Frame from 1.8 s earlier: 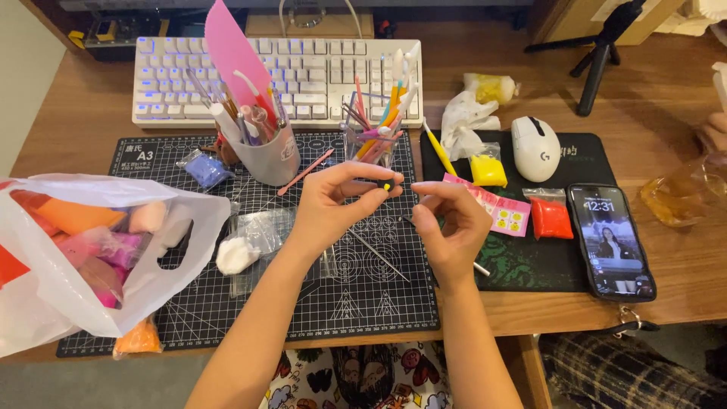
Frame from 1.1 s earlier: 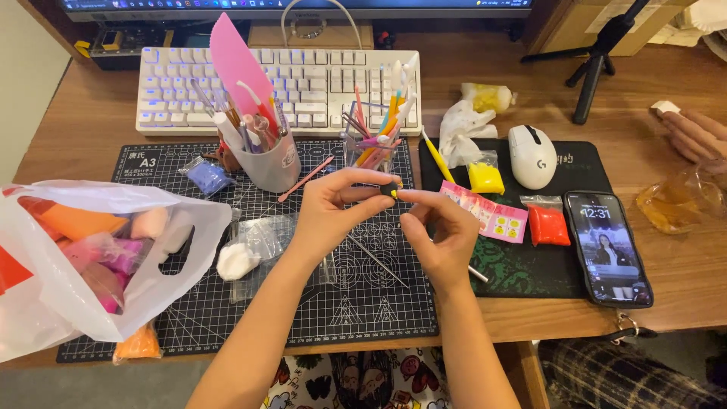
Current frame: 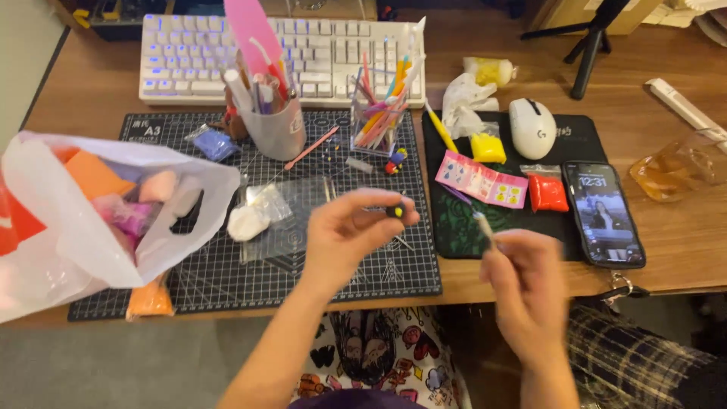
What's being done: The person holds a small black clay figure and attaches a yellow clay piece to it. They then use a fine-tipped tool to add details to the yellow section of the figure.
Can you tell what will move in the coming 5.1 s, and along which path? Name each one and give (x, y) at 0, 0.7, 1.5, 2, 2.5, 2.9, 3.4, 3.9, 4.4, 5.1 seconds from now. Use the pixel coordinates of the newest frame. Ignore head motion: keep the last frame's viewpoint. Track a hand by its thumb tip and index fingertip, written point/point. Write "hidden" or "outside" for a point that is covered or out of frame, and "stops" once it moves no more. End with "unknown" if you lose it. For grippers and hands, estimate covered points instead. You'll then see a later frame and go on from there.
small black clay figure with yellow beak: (395, 211) (387, 287) (396, 292) (394, 294) (394, 256) (389, 211) (390, 214) stops
silver craft knife: (488, 233) (502, 338) (507, 341) (504, 337) (487, 292) (467, 230) stops
left hand: (400, 227)/(400, 203) (389, 305)/(391, 273) (401, 307)/(402, 273) (399, 308)/(401, 280) (402, 266)/(405, 243) (394, 223)/(395, 198) (398, 222)/(397, 200) stops
right hand: (494, 256)/(498, 244) (516, 332)/(476, 318) (475, 330)/(476, 319) (474, 326)/(475, 315) (458, 280)/(463, 275) (434, 226)/(449, 223) (428, 231)/(446, 228) stops

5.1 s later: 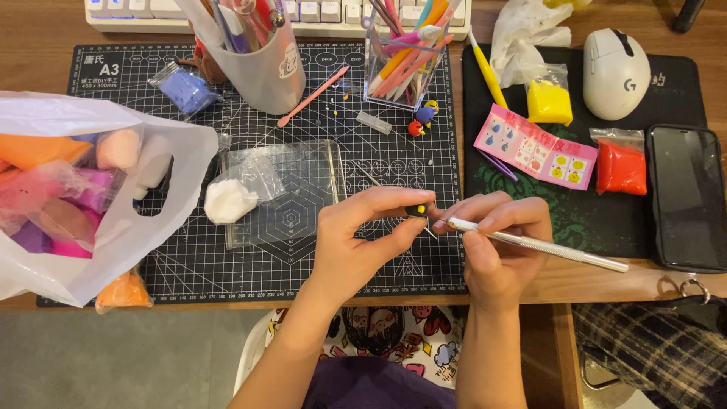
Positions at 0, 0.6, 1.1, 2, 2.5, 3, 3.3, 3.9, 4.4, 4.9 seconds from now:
silver craft knife: (528, 243) (528, 253) (497, 272) (496, 271) (499, 269) stops
left hand: (427, 221)/(430, 192) (426, 221)/(424, 194) (423, 221)/(414, 198) stops
right hand: (463, 230)/(489, 229) (467, 236)/(490, 235) (447, 242)/(468, 247) (445, 241)/(467, 246) (447, 242)/(466, 246) (447, 242)/(467, 244) (446, 241)/(467, 243) (447, 239)/(465, 243) (451, 238)/(471, 240) (444, 239)/(466, 243)

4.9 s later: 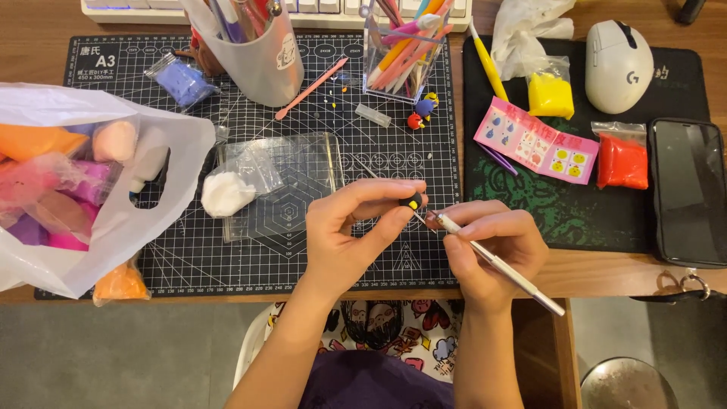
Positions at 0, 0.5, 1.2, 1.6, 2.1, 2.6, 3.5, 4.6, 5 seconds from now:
small black clay figure with yellow beak: (411, 201) (411, 198) (387, 187) stops
silver craft knife: (493, 260) (502, 256) (450, 274) (438, 271) (435, 269) stops
left hand: (414, 209)/(415, 189) (412, 209)/(412, 186) (383, 191)/(386, 177) (383, 189)/(383, 171) (388, 191)/(390, 174) (385, 193)/(385, 175) (384, 192)/(384, 174) (379, 187)/(386, 175) (379, 187)/(387, 176)
right hand: (442, 234)/(465, 237) (457, 224)/(476, 228) (416, 241)/(439, 247) (401, 236)/(418, 238) (395, 237)/(415, 237) stops

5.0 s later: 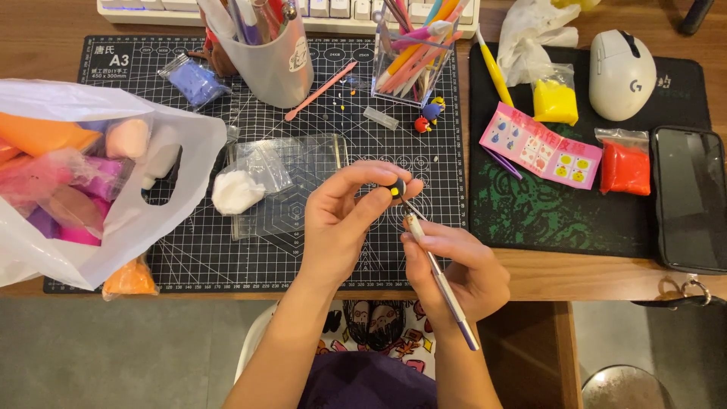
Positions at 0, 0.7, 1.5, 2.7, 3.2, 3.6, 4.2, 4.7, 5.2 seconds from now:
small black clay figure with yellow beak: (394, 190) (401, 195) (409, 190) (403, 196) stops
silver craft knife: (438, 273) (457, 273) (471, 259) (441, 278) (444, 281) (450, 284) (443, 275) (443, 283) (437, 285)
left hand: (389, 190)/(396, 179) (407, 210)/(404, 177) (408, 205)/(408, 180) (401, 203)/(404, 186) (405, 208)/(404, 188) (403, 206)/(401, 185) (412, 212)/(405, 184) (404, 201)/(405, 182) (402, 203)/(402, 185)
right hand: (400, 240)/(420, 241) (430, 239)/(447, 242) (454, 234)/(442, 216) (414, 253)/(428, 249) (415, 255)/(431, 252) (420, 257)/(435, 251) (421, 252)/(435, 246) (415, 254)/(430, 251) (409, 255)/(425, 252)

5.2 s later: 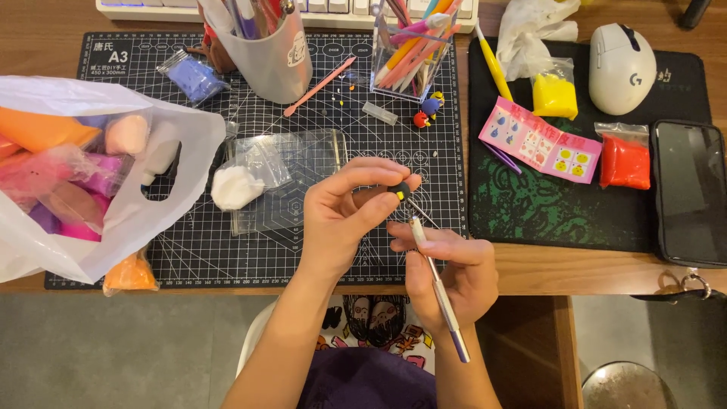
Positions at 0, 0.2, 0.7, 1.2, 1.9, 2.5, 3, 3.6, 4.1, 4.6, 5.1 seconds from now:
small black clay figure with yellow beak: (399, 192) (398, 192) (397, 191) (397, 192) (400, 193) (401, 190) (407, 183) (417, 194) (411, 185) stops
silver craft knife: (435, 278) (435, 279) (431, 281) (431, 281) (440, 278) (454, 276) (455, 263) (474, 254) (477, 261) (460, 272) (441, 275)
left hand: (400, 197)/(400, 179) (399, 198)/(399, 181) (398, 198)/(397, 179) (393, 201)/(395, 184) (397, 200)/(397, 180) (400, 195)/(400, 171) (397, 189)/(399, 168) (422, 209)/(419, 178) (409, 195)/(412, 169) (413, 197)/(413, 173) (403, 188)/(410, 167)
right hand: (407, 249)/(423, 246) (407, 250)/(421, 250) (402, 255)/(417, 251) (411, 254)/(424, 252) (422, 253)/(433, 249) (432, 251)/(445, 245) (433, 235)/(441, 215) (461, 226)/(458, 209) (467, 232)/(461, 208) (443, 241)/(433, 228) (419, 251)/(407, 235)

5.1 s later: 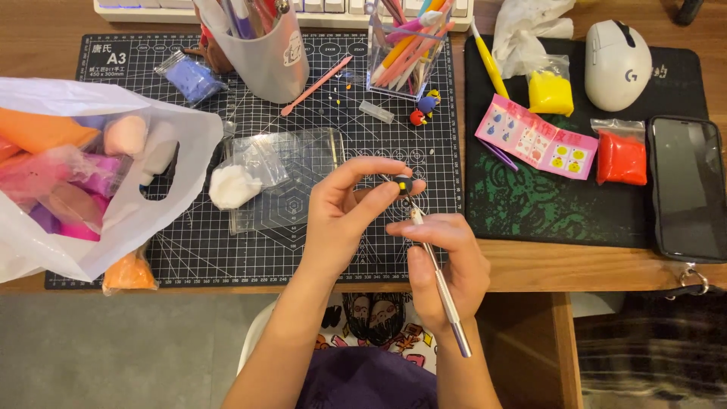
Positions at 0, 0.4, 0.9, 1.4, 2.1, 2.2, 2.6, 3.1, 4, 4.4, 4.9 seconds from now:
small black clay figure with yellow beak: (402, 185) (402, 187) (403, 186) (410, 188) (400, 187) (400, 188) (397, 190) (393, 187) (406, 208) (407, 208) (416, 203)
silver craft knife: (436, 270) (436, 272) (450, 268) (453, 257) (447, 263) (445, 263) (443, 265) (438, 266) (453, 242) (452, 242) (461, 240)
left hand: (399, 185)/(405, 164) (399, 188)/(402, 165) (406, 194)/(404, 173) (402, 194)/(399, 174) (397, 191)/(392, 164) (396, 191)/(391, 164) (392, 186)/(387, 163) (384, 175)/(397, 169) (405, 189)/(411, 186) (407, 191)/(413, 189) (415, 211)/(418, 187)
right hand: (414, 247)/(403, 232) (411, 247)/(397, 234) (423, 243)/(419, 227) (422, 225)/(438, 213) (425, 239)/(438, 231) (423, 239)/(435, 232) (422, 243)/(433, 234) (414, 243)/(427, 236) (411, 211)/(423, 205) (411, 213)/(423, 207) (423, 211)/(432, 204)

